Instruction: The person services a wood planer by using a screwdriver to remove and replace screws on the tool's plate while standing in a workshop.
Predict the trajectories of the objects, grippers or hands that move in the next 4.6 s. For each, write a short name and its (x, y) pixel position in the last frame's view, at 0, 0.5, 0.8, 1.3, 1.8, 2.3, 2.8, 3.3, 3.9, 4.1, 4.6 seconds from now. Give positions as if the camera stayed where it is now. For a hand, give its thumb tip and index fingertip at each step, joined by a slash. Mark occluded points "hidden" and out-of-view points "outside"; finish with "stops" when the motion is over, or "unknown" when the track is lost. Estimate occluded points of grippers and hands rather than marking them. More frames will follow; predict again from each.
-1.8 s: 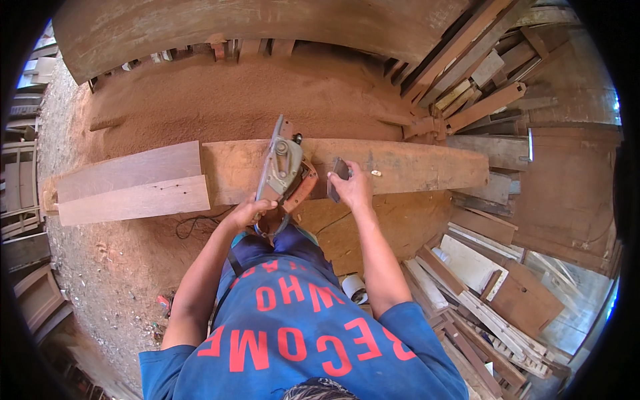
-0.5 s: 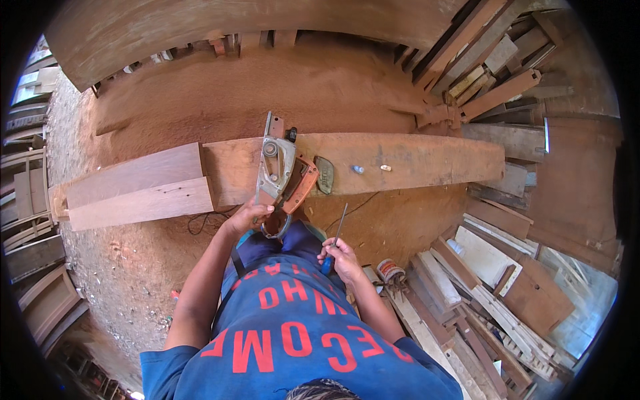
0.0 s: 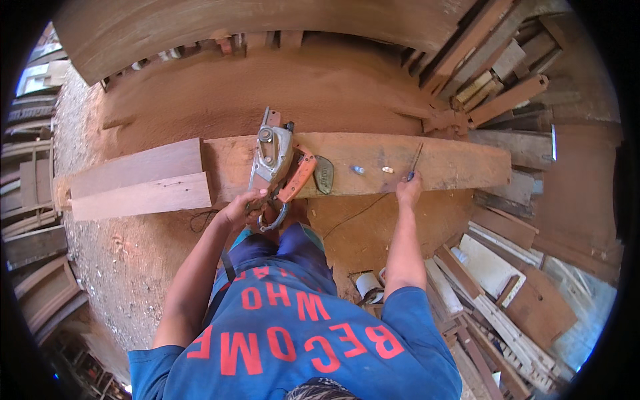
small blue squeeze bottle: (358, 169) (358, 169) (360, 170) (323, 169) (294, 161) (289, 167) (285, 172) stops
left hand: (262, 191)/(263, 201) (261, 184)/(264, 194) (261, 186)/(265, 194) (271, 169)/(273, 187) (280, 167)/(284, 184) (282, 176)/(287, 192) (285, 180)/(284, 197) (283, 181)/(288, 197) (284, 183)/(288, 194) (284, 182)/(289, 193) (284, 183)/(284, 197)
right hand: (404, 177)/(414, 170) (380, 182)/(392, 165) (356, 177)/(365, 166) (328, 176)/(331, 165) (309, 167)/(307, 155) (305, 173)/(303, 161) (304, 177)/(301, 166) stops

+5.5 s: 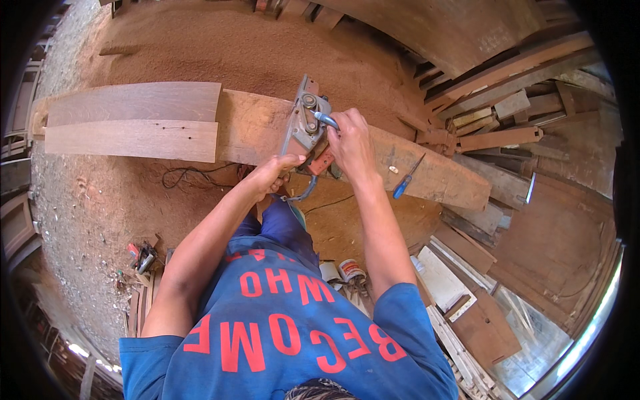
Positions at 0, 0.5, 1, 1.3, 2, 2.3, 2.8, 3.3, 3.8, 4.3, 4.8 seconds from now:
small blue squeeze bottle: (326, 120) (320, 115) (317, 114) (317, 114) (320, 113) (315, 111) (314, 112) (314, 113) (355, 125) (372, 165) (371, 166)
left hand: (302, 157)/(293, 169) (304, 156)/(294, 168) (303, 155)/(295, 167) (302, 155)/(296, 166) (300, 154)/(293, 166) (298, 154)/(292, 166) (298, 153)/(295, 166) (298, 155)/(290, 167) (294, 157)/(288, 170) (289, 157)/(284, 169) (290, 163)/(286, 173)
right hand: (333, 129)/(333, 121) (329, 124)/(330, 116) (328, 122)/(329, 115) (328, 121)/(327, 114) (328, 121)/(329, 113) (325, 119)/(325, 112) (325, 117)/(325, 112) (326, 118)/(325, 111) (354, 132)/(358, 127) (367, 163)/(374, 164) (368, 173)/(380, 170)

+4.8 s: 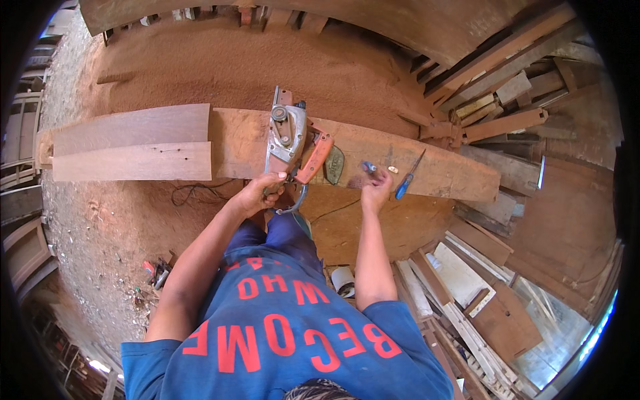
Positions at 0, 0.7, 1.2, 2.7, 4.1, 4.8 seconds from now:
left hand: (282, 174)/(280, 184) (295, 186)/(291, 183) (303, 187)/(298, 174) (301, 188)/(297, 177) (301, 197)/(293, 180) (301, 193)/(294, 175)
right hand: (367, 175)/(379, 170) (283, 136)/(293, 120) (286, 130)/(299, 114) (283, 123)/(288, 117) (279, 140)/(291, 122) (285, 141)/(300, 128)

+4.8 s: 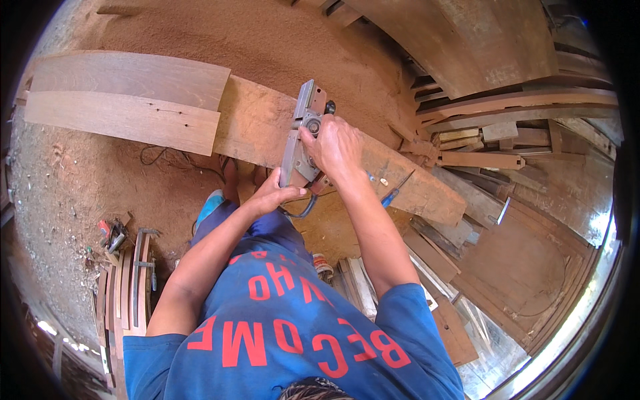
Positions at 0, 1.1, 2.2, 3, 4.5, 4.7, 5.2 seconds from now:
right hand: (306, 135)/(324, 126) (310, 137)/(323, 121) (314, 130)/(331, 122) (307, 134)/(323, 117) (318, 106)/(334, 123) (305, 126)/(322, 110) (304, 125)/(322, 113)

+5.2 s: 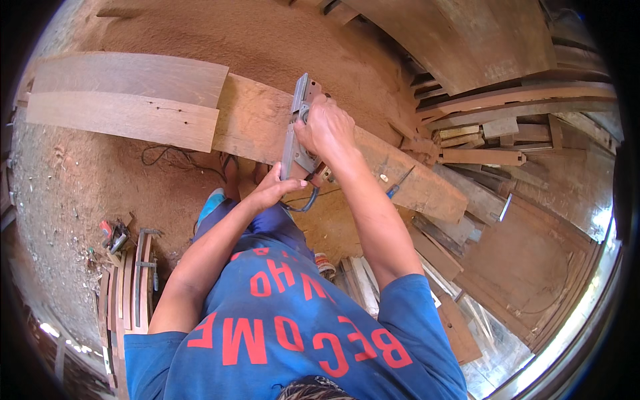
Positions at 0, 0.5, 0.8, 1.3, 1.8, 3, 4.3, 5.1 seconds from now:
grey and orange electric planer: (300, 135) (297, 133) (307, 133) (305, 127) (305, 128) (310, 127) stops
small blue squeeze bottle: hidden (366, 171) (366, 171) (366, 171) (370, 173) (336, 136) (333, 133) (338, 163)
left hand: (304, 184)/(294, 164) (301, 183)/(293, 167) (298, 182)/(287, 170) (294, 168)/(286, 177) (293, 166)/(290, 175) (307, 171)/(297, 175) (305, 172)/(295, 166) (299, 165)/(287, 173)
right hand: (301, 120)/(319, 109) (296, 122)/(314, 108) (356, 107)/(361, 121) (352, 181)/(375, 170) (361, 173)/(368, 169) (332, 143)/(335, 132) (330, 141)/(332, 130) (332, 167)/(337, 159)

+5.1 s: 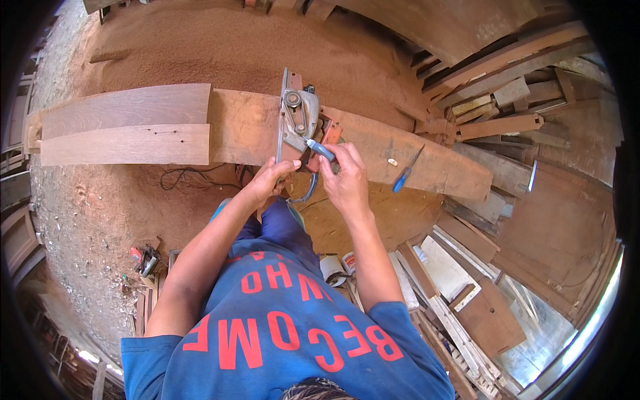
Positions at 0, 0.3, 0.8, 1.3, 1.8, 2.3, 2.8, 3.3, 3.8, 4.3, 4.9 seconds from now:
grey and orange electric planer: (300, 123) (300, 122) (300, 123) (300, 122) (300, 124) (299, 130) (294, 127) (292, 130) (291, 131) (276, 135) (239, 126)
small blue squeeze bottle: (319, 149) (316, 150) (314, 150) (329, 151) (370, 160) (368, 160) (367, 160) hidden hidden hidden hidden
left hand: (295, 162)/(285, 172) (297, 162)/(287, 171) (298, 165)/(292, 170) (298, 164)/(289, 169) (298, 167)/(289, 169) (297, 175)/(287, 171) (302, 175)/(293, 171) (306, 174)/(296, 167) (308, 175)/(297, 162) (301, 186)/(283, 162) (291, 152)/(274, 145)
right hand: (324, 157)/(327, 147) (320, 160)/(324, 148) (319, 161)/(321, 150) (332, 160)/(337, 151) (365, 161)/(371, 160) (361, 163)/(372, 160) (299, 125)/(308, 103) (287, 115)/(301, 102) (287, 114)/(304, 103) (268, 128)/(282, 107) (231, 129)/(228, 106)

